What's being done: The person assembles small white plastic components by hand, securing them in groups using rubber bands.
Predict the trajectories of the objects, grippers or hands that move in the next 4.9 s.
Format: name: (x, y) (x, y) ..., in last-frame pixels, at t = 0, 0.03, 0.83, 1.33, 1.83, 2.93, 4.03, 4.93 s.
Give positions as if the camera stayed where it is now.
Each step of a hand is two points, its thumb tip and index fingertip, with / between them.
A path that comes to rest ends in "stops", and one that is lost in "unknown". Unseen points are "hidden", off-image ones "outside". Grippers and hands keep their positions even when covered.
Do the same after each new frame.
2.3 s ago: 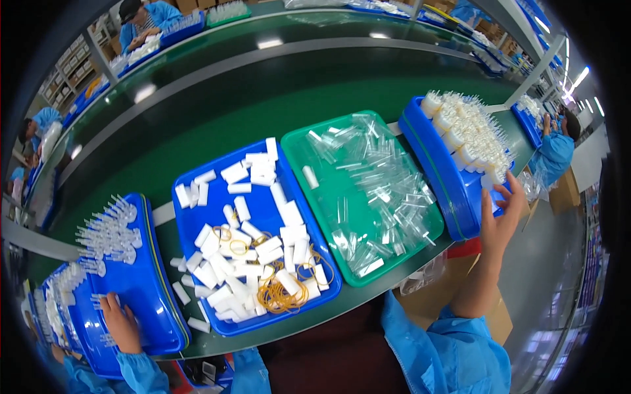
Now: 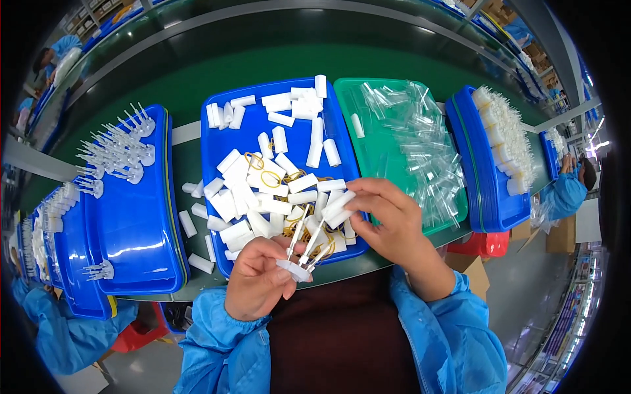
white pronged plastic base: (295, 268) (295, 268) (306, 264) (307, 280) (251, 285) (295, 277) (280, 280) (235, 285)
white plastic piece: (338, 209) (338, 209) (328, 237) (330, 266) (268, 261) (318, 260) hidden hidden
white plastic piece: hidden hidden hidden hidden hidden (319, 201) (298, 262) (237, 261)
left hand: (284, 271)/(280, 256) (284, 270)/(281, 255) (297, 266)/(294, 248) (300, 283)/(299, 270) (249, 287)/(234, 276) (294, 286)/(308, 286) (284, 287)/(291, 283) (239, 288)/(222, 279)
right hand: (354, 214)/(353, 206) (354, 214)/(354, 206) (344, 239)/(344, 231) (347, 259)/(344, 252) (297, 223)/(289, 203) (325, 195)/(316, 177) (312, 248)/(297, 242) (277, 227)/(266, 211)

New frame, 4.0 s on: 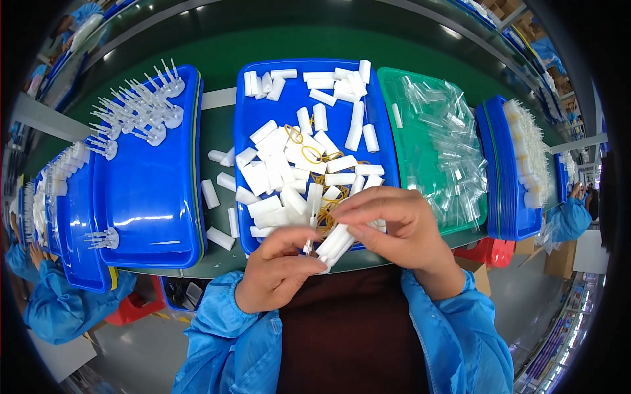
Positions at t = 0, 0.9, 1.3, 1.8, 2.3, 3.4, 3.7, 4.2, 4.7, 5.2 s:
white pronged plastic base: (314, 261) (265, 263) (311, 261) (321, 260) (320, 260) (253, 238) (276, 224) (307, 196) (342, 221) (333, 247)
white plastic piece: (336, 243) (267, 237) (329, 240) (343, 243) (343, 245) hidden hidden hidden hidden hidden
white plastic piece: hidden (303, 191) (349, 181) (346, 206) (346, 211) hidden hidden hidden hidden hidden
white plastic piece: hidden hidden hidden hidden hidden hidden hidden (390, 161) (395, 169) (377, 180)
left hand: (314, 269)/(325, 266) (265, 267)/(248, 256) (309, 272)/(326, 268) (321, 274)/(339, 270) (321, 271)/(336, 268) (262, 248)/(242, 235) (283, 230)/(271, 214) (319, 195)/(310, 182) (336, 240)/(344, 231) (329, 262)/(347, 259)
right hand: (354, 230)/(342, 221) (309, 205)/(301, 188) (357, 182)/(339, 165) (355, 198)/(345, 178) (361, 203)/(349, 186) (335, 199)/(318, 183) (333, 195)/(318, 182) (388, 169)/(386, 160) (395, 175)/(394, 150) (380, 180)/(381, 153)

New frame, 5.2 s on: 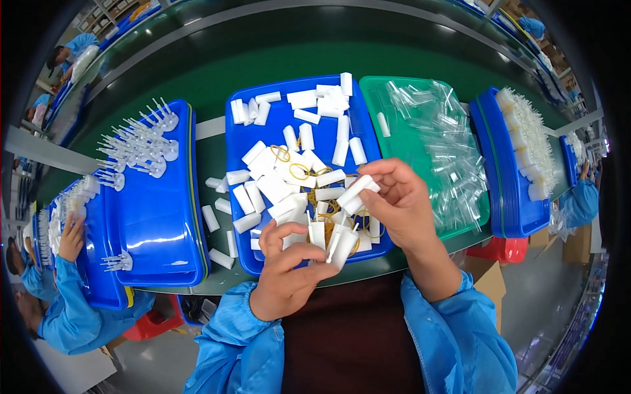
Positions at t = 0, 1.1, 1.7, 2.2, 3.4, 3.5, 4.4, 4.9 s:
white pronged plastic base: (323, 262) (315, 271) (255, 272) (296, 275) (317, 263) (317, 263) (317, 246) (322, 245)
white plastic piece: (358, 194) (331, 255) (260, 245) (310, 255) (331, 254) (331, 254) hidden hidden
white plastic piece: hidden hidden hidden (315, 196) (319, 228) (319, 230) (333, 236) hidden
left hand: (321, 275)/(336, 273) (315, 278)/(321, 276) (267, 269)/(246, 268) (295, 279)/(298, 276) (315, 272)/(324, 272) (315, 271)/(323, 271) (326, 260)/(325, 221) (337, 255)/(338, 238)
right hand: (361, 194)/(359, 167) (342, 243)/(331, 236) (305, 222)/(291, 217) (320, 202)/(305, 181) (332, 218)/(320, 205) (331, 219)/(319, 206) (346, 235)/(340, 215) (340, 254)/(343, 241)

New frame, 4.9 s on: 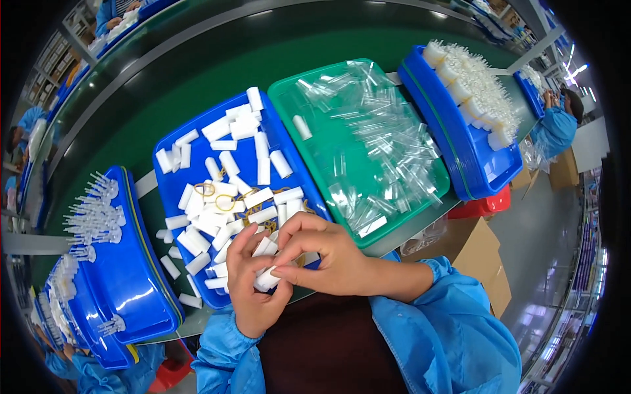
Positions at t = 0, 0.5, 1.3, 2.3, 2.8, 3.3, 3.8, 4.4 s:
white pronged plastic base: (262, 271) (258, 270) (257, 263) (248, 268) (252, 265) (251, 263) (251, 274) (263, 283)
clear plastic sleeve: hidden hidden (302, 227) (287, 243) (287, 240) (285, 246) (268, 273) hidden
left hand: (286, 274)/(277, 259) (278, 277)/(267, 263) (273, 271)/(265, 252) (268, 265)/(264, 256) (275, 266)/(266, 254) (274, 265)/(265, 253) (293, 302)/(216, 240) (282, 287)/(269, 271)
right hand: (280, 276)/(277, 264) (391, 151)/(394, 138) (306, 234)/(294, 197) (291, 251)/(285, 227) (292, 245)/(285, 219) (291, 247)/(285, 235) (282, 267)/(276, 252) (292, 300)/(282, 293)

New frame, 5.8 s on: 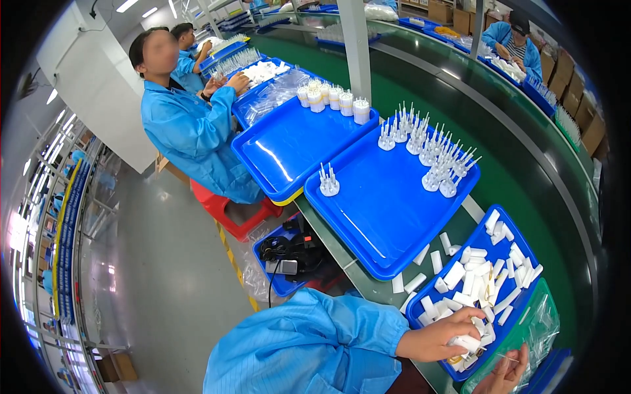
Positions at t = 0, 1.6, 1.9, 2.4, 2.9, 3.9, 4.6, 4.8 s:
white pronged plastic base: (459, 344) (466, 345) (465, 347) (464, 348) (456, 333) stops
clear plastic sleeve: (509, 360) (489, 355) (488, 358) (486, 358) (480, 346) (477, 350) (477, 345) (472, 349)
left hand: (461, 352)/(477, 340) (462, 356)/(477, 346) (463, 358)/(476, 348) (462, 359)/(473, 352) (453, 348)/(466, 336) stops
right hand: (504, 359)/(521, 346) (486, 356)/(501, 342) (486, 356)/(500, 344) (485, 357)/(499, 344) (478, 350)/(498, 330) (476, 352)/(484, 344) (478, 348)/(483, 337) (475, 349)/(479, 339)

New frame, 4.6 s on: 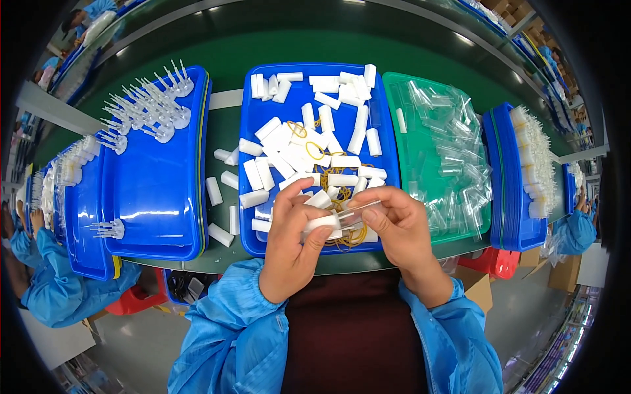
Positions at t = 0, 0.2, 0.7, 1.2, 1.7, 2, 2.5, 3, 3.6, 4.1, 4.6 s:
white pronged plastic base: (314, 223) (315, 225) (317, 224) (316, 247) (329, 242) (321, 238) (312, 226) (312, 223) (318, 223) stops
clear plastic sleeve: (358, 213) (361, 218) (359, 217) (337, 251) hidden hidden hidden hidden hidden hidden hidden
clear plastic sleeve: hidden hidden hidden hidden hidden hidden hidden (376, 211) (369, 206) (363, 215) (368, 216)
left hand: (331, 230)/(327, 219) (336, 236)/(331, 220) (333, 236)/(330, 220) (330, 327)/(293, 213) (342, 258)/(344, 240) (329, 252)/(327, 235) (327, 238)/(322, 222) (329, 237)/(333, 214) (336, 236)/(333, 215) (339, 234)/(335, 217) (342, 236)/(336, 216)
right hand: (363, 215)/(357, 198) (362, 216)/(358, 201) (361, 215)/(358, 203) (343, 258)/(343, 240) (350, 276)/(352, 256) (446, 183)/(447, 169) (444, 176)/(443, 164) (382, 221)/(379, 211) (368, 212)/(362, 185) (365, 220)/(364, 199) (373, 218)/(367, 204)

